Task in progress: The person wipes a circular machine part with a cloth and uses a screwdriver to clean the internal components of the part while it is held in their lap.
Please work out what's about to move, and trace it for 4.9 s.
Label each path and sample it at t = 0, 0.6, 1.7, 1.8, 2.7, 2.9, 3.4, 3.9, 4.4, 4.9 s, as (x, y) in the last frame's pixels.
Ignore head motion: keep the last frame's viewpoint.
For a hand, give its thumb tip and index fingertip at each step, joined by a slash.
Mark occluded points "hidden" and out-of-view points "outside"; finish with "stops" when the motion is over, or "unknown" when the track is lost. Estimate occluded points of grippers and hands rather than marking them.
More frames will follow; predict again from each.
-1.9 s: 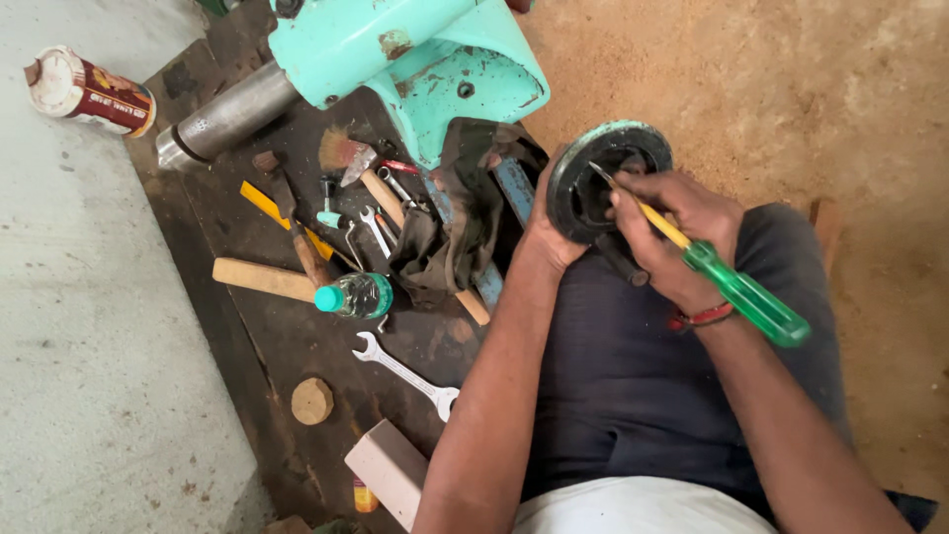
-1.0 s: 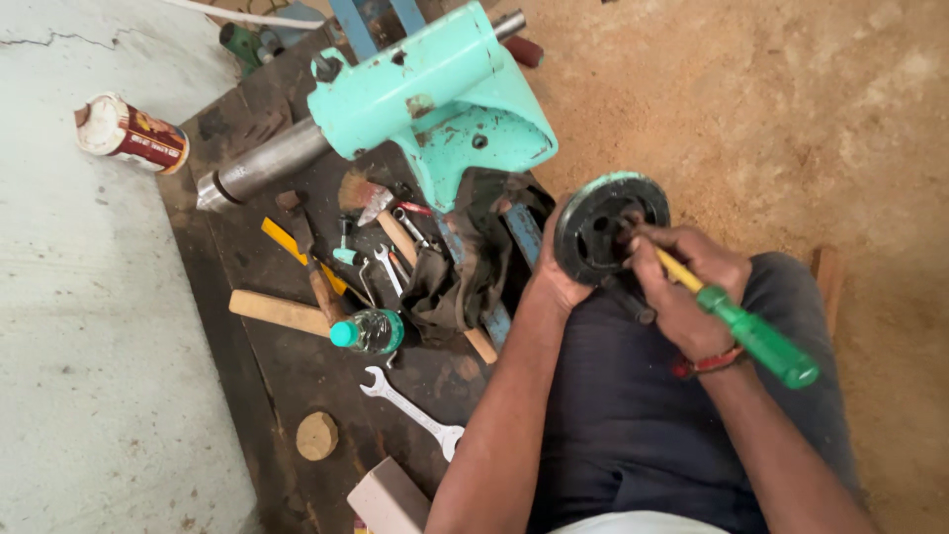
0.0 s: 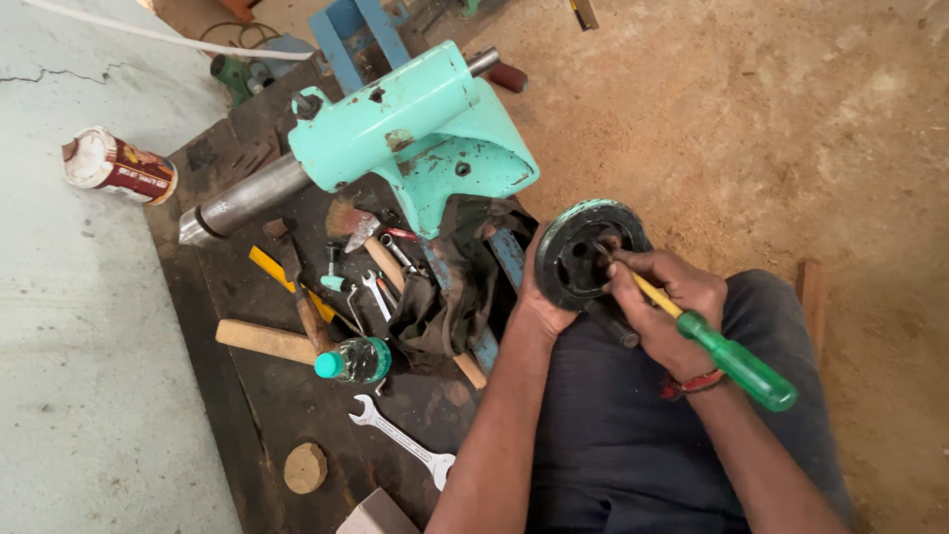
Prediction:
right hand: (616, 266)/(618, 254) (619, 276)/(617, 265) (604, 281)/(603, 263) (604, 285)/(604, 267) (612, 274)/(610, 260) (611, 270)/(608, 256) (605, 282)/(603, 267) (604, 282)/(602, 267) (617, 279)/(622, 264) (613, 263)/(610, 259)

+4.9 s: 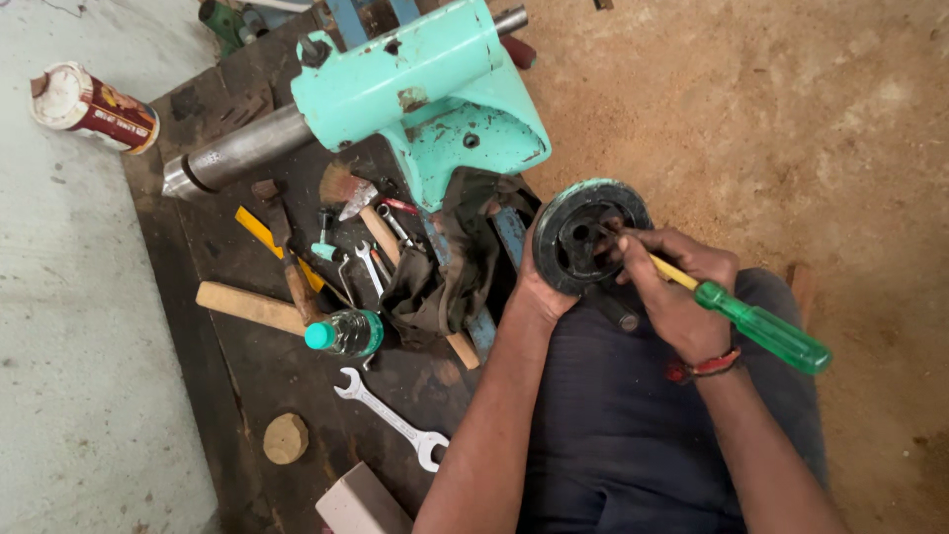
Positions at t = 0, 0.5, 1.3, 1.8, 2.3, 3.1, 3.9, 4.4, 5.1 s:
green-handled screwdriver: (710, 295) (721, 290) (728, 280) (737, 297) (742, 294) (741, 291) (729, 304) (728, 291) (722, 308)
right hand: (626, 241)/(622, 237) (636, 237)/(631, 239) (640, 244)/(634, 249) (650, 256)/(644, 240) (648, 255)/(644, 244) (642, 254)/(642, 246) (634, 269)/(635, 254) (631, 264)/(631, 248) (625, 275)/(625, 262)

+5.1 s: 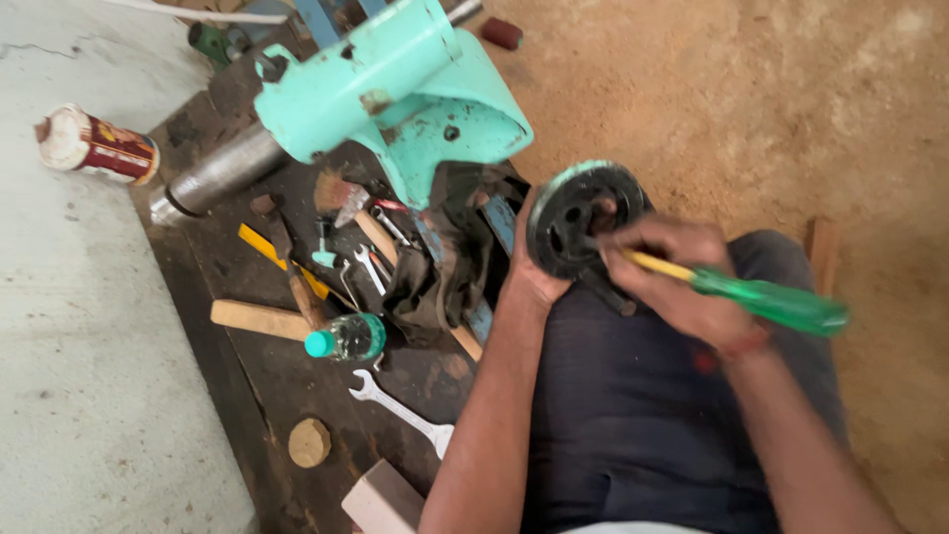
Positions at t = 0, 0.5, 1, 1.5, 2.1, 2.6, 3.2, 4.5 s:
green-handled screwdriver: (710, 282) (714, 290) (712, 283) (699, 284) (683, 292) (675, 303) (677, 307) (690, 306)
right hand: (609, 256)/(608, 244) (611, 265)/(600, 251) (610, 259)/(598, 242) (604, 225)/(609, 206) (599, 231)/(603, 217) (594, 237)/(598, 221) (595, 254)/(598, 236) (618, 237)/(625, 226)

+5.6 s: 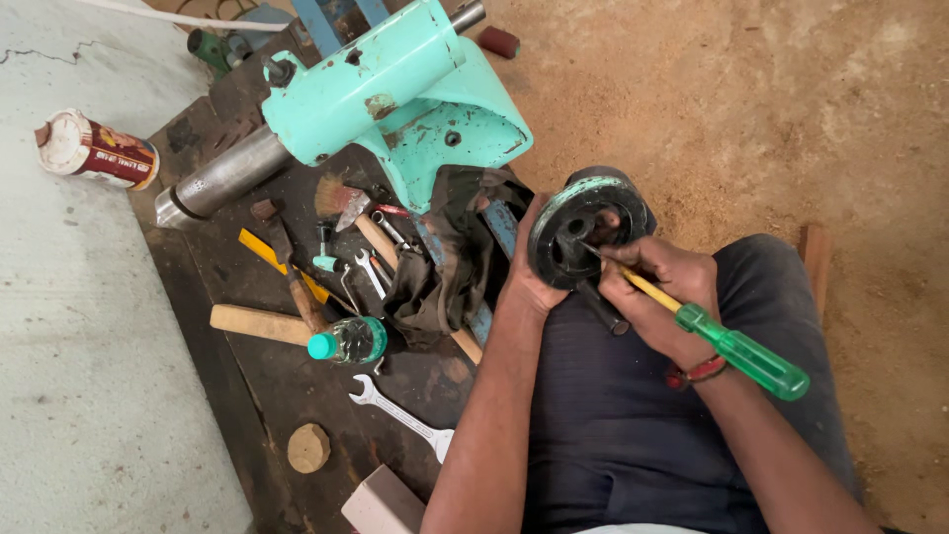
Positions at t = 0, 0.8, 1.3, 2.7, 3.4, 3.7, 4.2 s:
green-handled screwdriver: (692, 317) (690, 330) (681, 327) (713, 319) (709, 332) (719, 335) (710, 334)
left hand: (548, 193)/(593, 207) (560, 195)/(594, 200) (558, 192)/(585, 197) stops
right hand: (606, 265)/(613, 257) (610, 273)/(617, 260) (613, 263)/(619, 254) (618, 274)/(615, 260) (618, 286)/(617, 268) (621, 282)/(622, 269) (614, 287)/(614, 271)

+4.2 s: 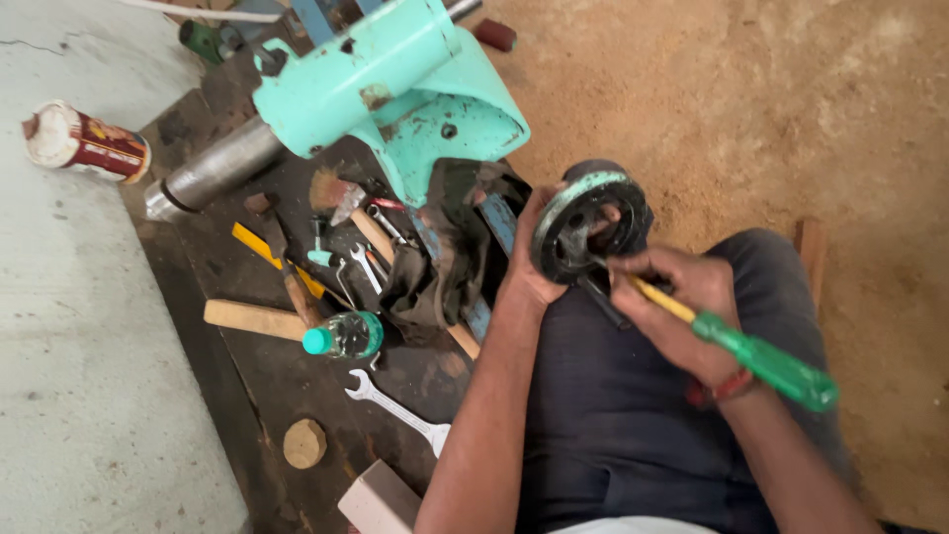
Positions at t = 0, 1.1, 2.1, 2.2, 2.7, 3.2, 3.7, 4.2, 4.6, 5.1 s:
black handwheel with turquoise rim: (589, 227) (584, 228) (586, 223) (584, 222) (580, 221) (498, 222) (442, 268) (452, 199) (440, 221) (518, 243)
green-handled screwdriver: (710, 328) (710, 322) (695, 300) (704, 311) (698, 301) (733, 274) (510, 205) (559, 188) (694, 199) (647, 337)
left hand: (556, 185)/(583, 188) (551, 186)/(589, 191) (550, 184)/(592, 196) (544, 185)/(584, 186) (537, 186)/(588, 193) (454, 209)/(488, 192) (386, 263)/(414, 242) (450, 179)/(427, 167) (398, 215)/(438, 196) (476, 224)/(531, 214)
right hand: (614, 280)/(614, 264) (611, 281)/(607, 271) (607, 260)/(604, 244) (608, 269)/(606, 258) (605, 265)/(599, 246) (648, 213)/(632, 204) (480, 224)/(507, 240) (532, 184)/(531, 218) (668, 179)/(633, 195) (582, 299)/(579, 274)

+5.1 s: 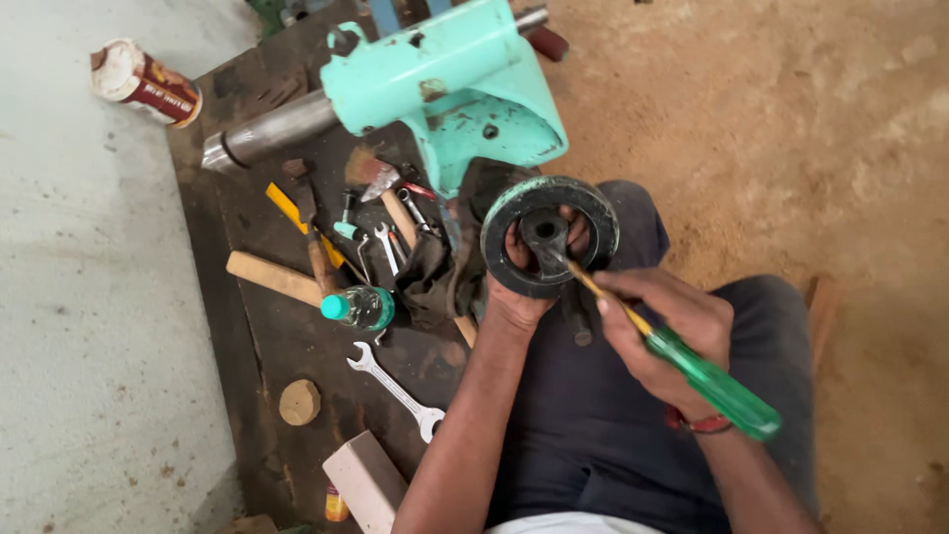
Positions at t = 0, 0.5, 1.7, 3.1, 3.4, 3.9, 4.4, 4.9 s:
black handwheel with turquoise rim: (549, 236) (556, 238) (421, 286) (478, 264) (504, 277) (500, 273) (514, 240) (508, 219)
green-handled screwdriver: (663, 341) (667, 317) (535, 203) (602, 88) (584, 61) (552, 214) (590, 225) (666, 203)
dark olive cloth: (457, 252) (457, 252) (474, 214) (498, 191) (483, 189) (465, 279) (525, 227) (527, 214)
left hand: (512, 212)/(565, 210) (537, 223)/(564, 216) (404, 279)/(414, 259) (439, 253)/(488, 235) (463, 262)/(518, 245) (488, 226)/(536, 209) (512, 202)/(546, 180) (496, 187)/(520, 163)
right hand: (606, 296)/(607, 272) (613, 281)/(619, 263) (513, 197)/(537, 181) (549, 103)/(573, 98) (531, 100)/(526, 97) (504, 218)/(506, 177) (631, 276)/(555, 218) (677, 188)/(627, 222)

